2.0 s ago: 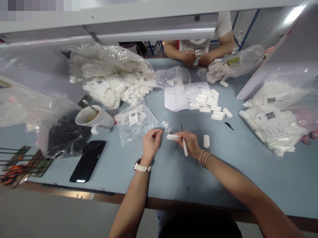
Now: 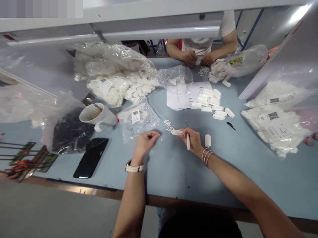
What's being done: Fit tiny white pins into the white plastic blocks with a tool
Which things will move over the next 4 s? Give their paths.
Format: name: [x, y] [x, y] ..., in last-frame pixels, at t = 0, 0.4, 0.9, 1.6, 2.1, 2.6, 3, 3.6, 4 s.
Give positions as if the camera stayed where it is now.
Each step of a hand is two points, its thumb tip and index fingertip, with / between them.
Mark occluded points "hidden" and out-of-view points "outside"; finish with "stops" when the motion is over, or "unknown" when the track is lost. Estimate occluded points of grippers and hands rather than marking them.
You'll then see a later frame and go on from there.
left hand: [159, 134]/[159, 136] [162, 137]/[162, 140] [173, 136]/[175, 136] [175, 137]/[174, 133] [170, 132]/[168, 129] [170, 132]/[170, 134] [164, 135]/[166, 136] [175, 135]/[178, 135] [175, 136]/[176, 134]

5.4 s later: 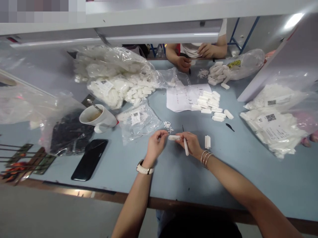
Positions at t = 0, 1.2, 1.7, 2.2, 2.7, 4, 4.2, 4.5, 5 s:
left hand: [166, 134]/[168, 135] [176, 139]/[174, 132] [167, 133]/[168, 133] [168, 132]/[169, 135] [168, 135]/[168, 136] [178, 140]/[174, 134] [176, 137]/[173, 133] [163, 131]/[165, 132] [165, 133]/[166, 134]

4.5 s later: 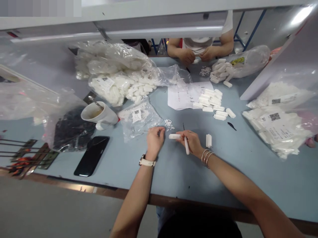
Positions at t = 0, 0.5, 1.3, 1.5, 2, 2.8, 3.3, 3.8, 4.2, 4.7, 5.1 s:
left hand: [164, 129]/[166, 130] [166, 131]/[167, 132] [177, 137]/[179, 137] [177, 137]/[179, 137] [177, 139]/[175, 131] [167, 129]/[169, 131] [175, 137]/[176, 138] [176, 137]/[178, 138] [177, 138]/[176, 134] [179, 138]/[174, 133] [178, 139]/[173, 133]

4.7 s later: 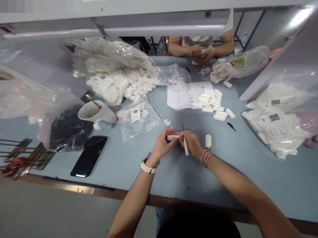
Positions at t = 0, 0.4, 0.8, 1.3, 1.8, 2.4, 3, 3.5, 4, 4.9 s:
white-handled pick tool: [185, 144] [186, 145] [186, 145] [186, 139] [198, 130] [196, 125] [198, 123] [196, 124] [195, 127] [191, 129]
left hand: [178, 138]/[174, 133] [178, 139]/[173, 133] [178, 137]/[172, 133] [173, 136]/[173, 133] [173, 135]/[173, 132] [178, 138]/[174, 134] [176, 136]/[175, 134] stops
right hand: [179, 139]/[180, 142] [177, 139]/[181, 143] [177, 139]/[181, 143] [177, 137]/[182, 136] [191, 129]/[185, 129] [188, 126]/[186, 130] [189, 124]/[188, 128] [187, 127]/[187, 129] [186, 129]/[185, 131] [184, 130]/[183, 132]

